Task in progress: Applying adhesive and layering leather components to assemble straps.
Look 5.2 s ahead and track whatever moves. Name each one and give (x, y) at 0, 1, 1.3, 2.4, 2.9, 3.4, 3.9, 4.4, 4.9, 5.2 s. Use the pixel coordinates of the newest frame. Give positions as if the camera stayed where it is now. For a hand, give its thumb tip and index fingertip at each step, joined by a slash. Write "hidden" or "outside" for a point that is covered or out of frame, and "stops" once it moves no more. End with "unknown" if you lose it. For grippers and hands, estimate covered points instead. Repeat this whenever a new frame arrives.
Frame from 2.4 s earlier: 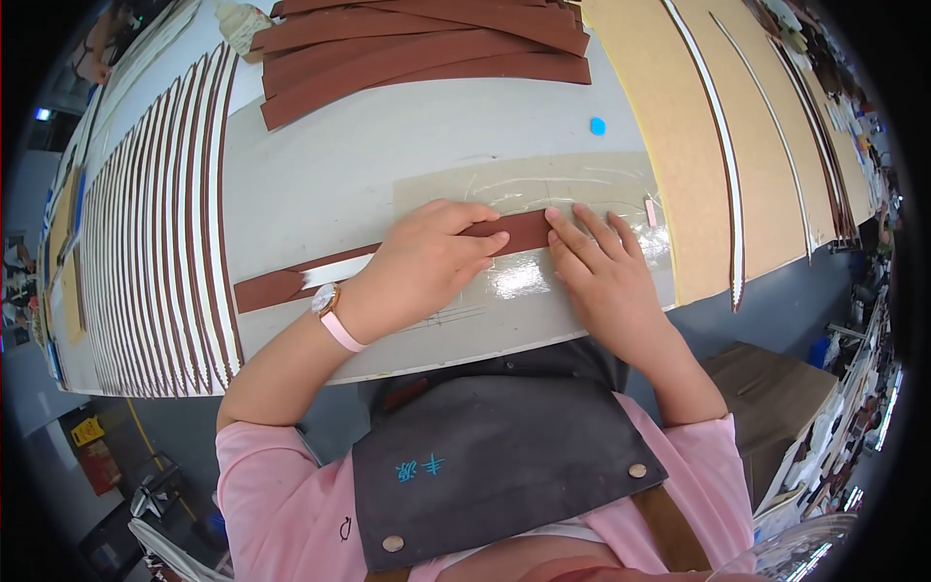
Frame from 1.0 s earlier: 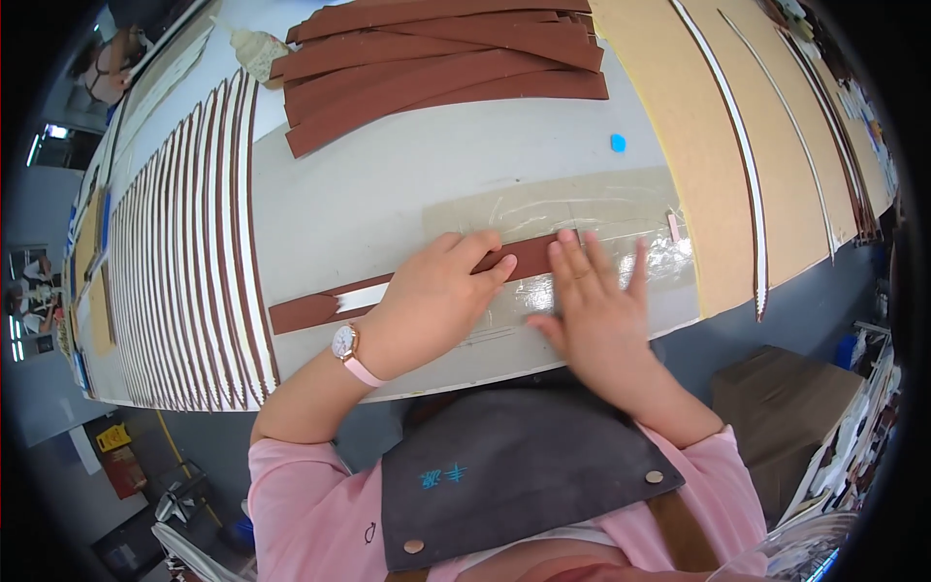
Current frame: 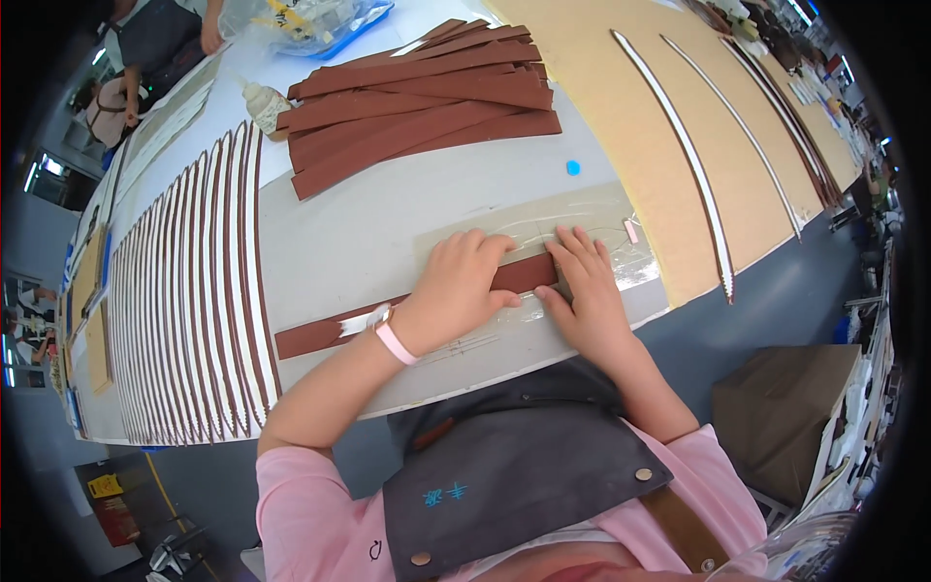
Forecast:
folded brown leather strap: (407, 310) (514, 288) (509, 283) (503, 328) (524, 289) (472, 261) (498, 229) (512, 253) (473, 296) (480, 281)
left hand: (513, 289)/(510, 255) (523, 273)/(513, 262) (516, 262)/(516, 245) (516, 335)/(528, 308) (497, 295)/(522, 263) (472, 234)/(491, 225) (477, 265)/(496, 210) (495, 283)/(504, 245) (475, 307)/(489, 262) (472, 308)/(489, 261)
right hand: (545, 286)/(552, 242) (567, 234)/(556, 285) (578, 243)/(577, 303) (562, 333)/(564, 294) (599, 264)/(591, 273) (591, 231)/(586, 298) (595, 230)/(591, 267) (578, 262)/(573, 234) (552, 253)/(551, 244) (569, 240)/(568, 237)

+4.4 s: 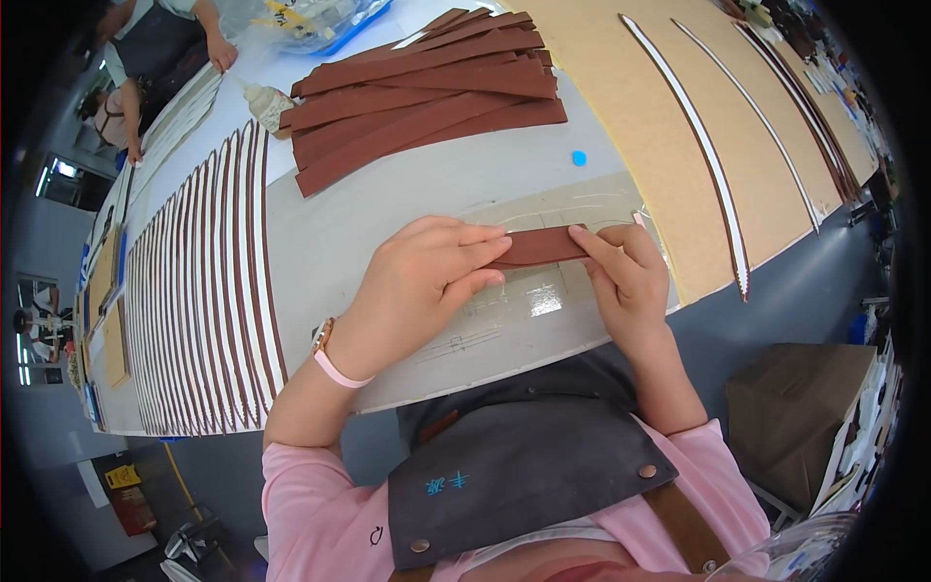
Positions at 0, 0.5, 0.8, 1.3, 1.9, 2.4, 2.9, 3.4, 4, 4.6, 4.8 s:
folded brown leather strap: (512, 249) (476, 290) (484, 275) (468, 275) (460, 278) (456, 274) (414, 294) stops
left hand: (493, 280)/(502, 241) (479, 301)/(492, 256) (476, 303)/(493, 255) (458, 301)/(474, 263) (453, 303)/(480, 268) (466, 303)/(492, 265) (507, 291)/(542, 256) stops
right hand: (582, 257)/(576, 228) (558, 246)/(558, 237) (576, 233)/(576, 230) (572, 272)/(562, 255) (579, 280)/(562, 261) (579, 289)/(556, 269) (574, 289)/(556, 269) (580, 293)/(560, 272) (582, 288)/(564, 267) (577, 291)/(562, 270) (575, 292)/(560, 270)

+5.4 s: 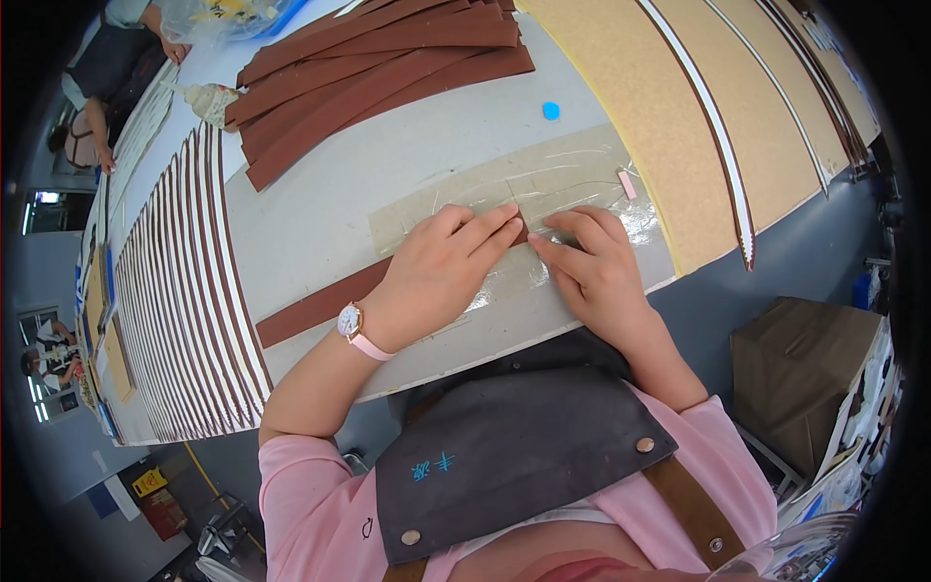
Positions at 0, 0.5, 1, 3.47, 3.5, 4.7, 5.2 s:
folded brown leather strap: (375, 279) (374, 279) (374, 280) (348, 297) (346, 298) (355, 291) (352, 293)
small blue marking piece: (550, 111) (550, 111) (550, 111) (431, 223) (427, 225) (450, 261) (448, 269)
left hand: (479, 260)/(514, 224) (476, 262)/(515, 226) (484, 265)/(514, 229) (424, 299)/(437, 269) stops
right hand: (556, 263)/(536, 239) (550, 264)/(531, 237) (544, 266)/(532, 238) (434, 223)/(433, 215) (434, 221)/(437, 215) (464, 259)/(463, 250) (466, 271)/(458, 260)

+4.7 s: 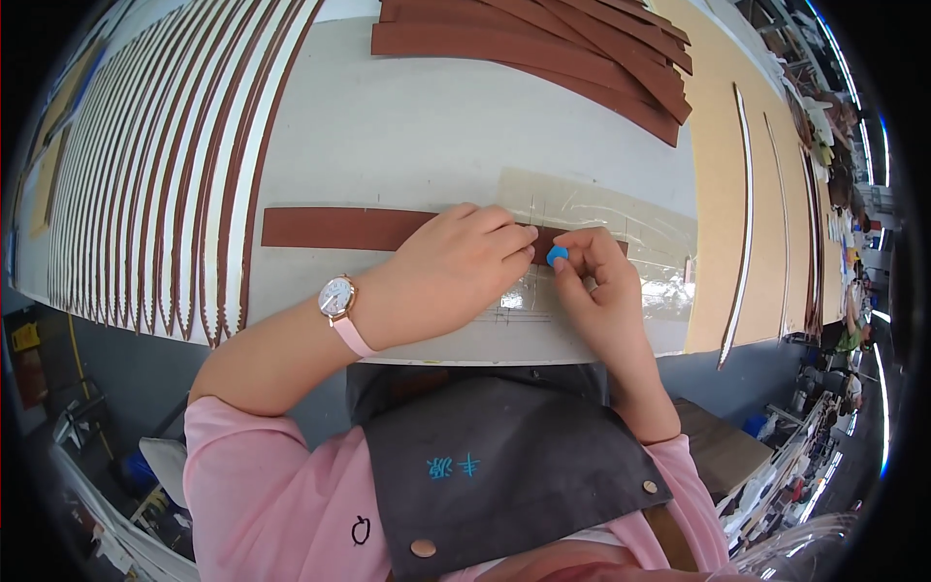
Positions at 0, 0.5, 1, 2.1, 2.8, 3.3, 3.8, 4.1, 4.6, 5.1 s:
folded brown leather strap: (415, 228) (411, 229) (395, 225) hidden hidden hidden hidden hidden hidden hidden
small blue marking piece: (557, 256) (546, 261) (651, 194) (660, 201) stops
brown leather strap with white lining: (748, 226) (748, 226) (748, 226) (747, 194) (705, 187) (563, 201) (488, 233) (515, 242) (531, 237) (535, 218)
left hand: (495, 275)/(522, 254) (497, 273)/(524, 254) (500, 266)/(529, 231) (661, 150)/(703, 123) (720, 272)/(737, 273) (428, 123)/(543, 63) (116, 210)/(106, 191) (172, 174)/(224, 124) (113, 132)/(166, 90) (376, 183)/(416, 140)
right hand: (556, 259)/(559, 250) (545, 269)/(547, 256) (644, 199)/(645, 186) (723, 298)/(735, 280) (728, 345)/(733, 321) (687, 304)/(699, 280) (589, 284)/(610, 250) (596, 292)/(624, 258) (594, 287)/(625, 261) (589, 267)/(620, 247)

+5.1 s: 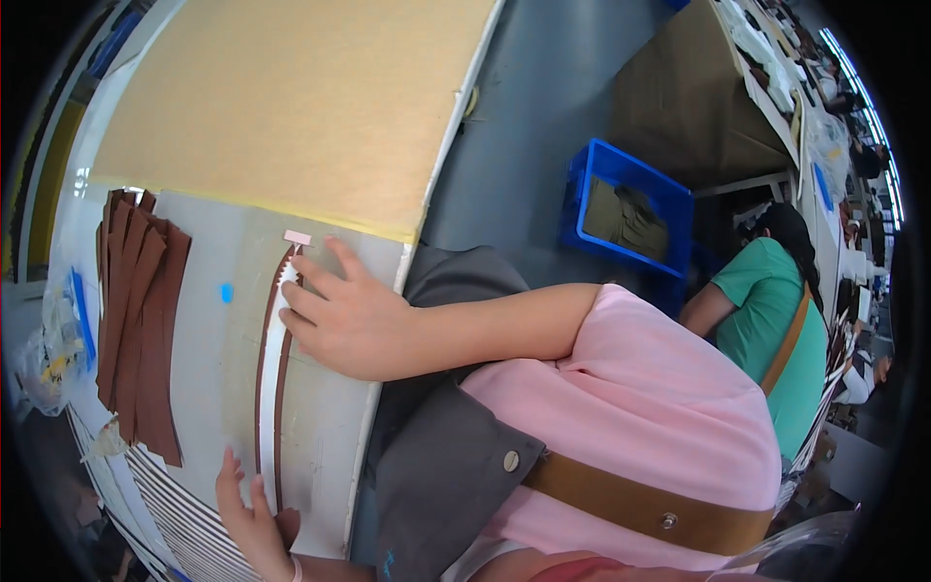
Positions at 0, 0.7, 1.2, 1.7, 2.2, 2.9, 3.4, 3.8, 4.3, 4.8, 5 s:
brown leather strap with white lining: (269, 386) (283, 370) (272, 448) stops
left hand: (249, 483)/(225, 452) (301, 404)/(284, 377) (304, 390)/(297, 352) (307, 382)/(298, 345) stops
right hand: (310, 344)/(290, 312) (336, 323)/(307, 296) (340, 310)/(312, 283) (339, 312)/(315, 282) (343, 310)/(314, 282) (343, 311)/(314, 283) (347, 311)/(318, 280) (355, 300)/(332, 271) (354, 307)/(324, 286) (334, 304)/(304, 282) (316, 312)/(292, 297)

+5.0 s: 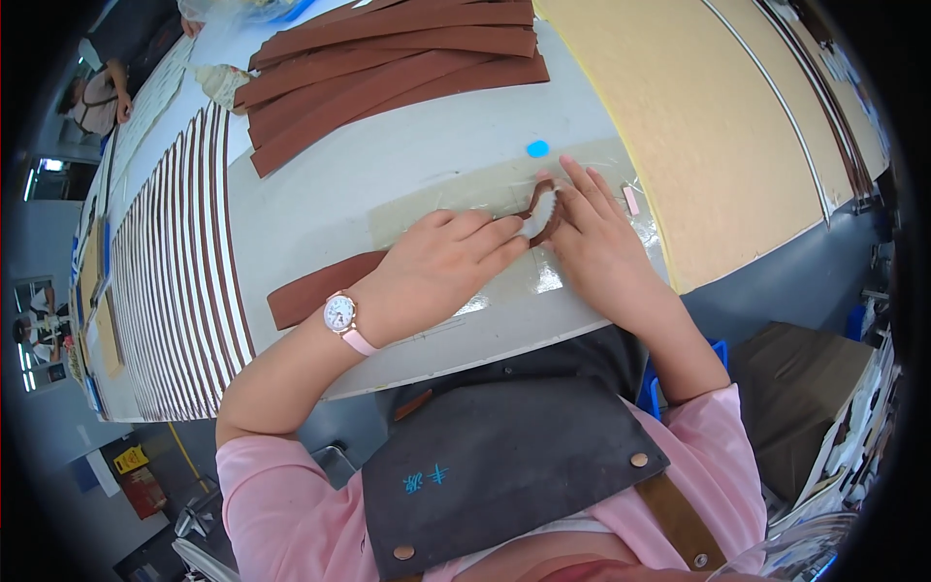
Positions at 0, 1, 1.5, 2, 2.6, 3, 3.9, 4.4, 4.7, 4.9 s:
brown leather strap with white lining: (371, 269) (365, 278) (366, 272) (429, 249) (379, 274) (470, 248) (390, 270) stops
left hand: (481, 267)/(518, 242) (478, 271)/(476, 221) (478, 278)/(489, 240) (480, 286)/(464, 195) (480, 273)/(498, 239) (475, 272)/(492, 245) (489, 266)/(524, 243) (495, 267)/(527, 246) (476, 270)/(517, 250) (475, 270)/(518, 250)
right hand: (551, 240)/(545, 209) (540, 247)/(515, 212) (537, 248)/(520, 214) (532, 263)/(523, 226) (619, 234)/(658, 187) (603, 249)/(612, 220) (619, 247)/(629, 214) (625, 251)/(630, 230) (610, 259)/(623, 226) (612, 256)/(627, 222)

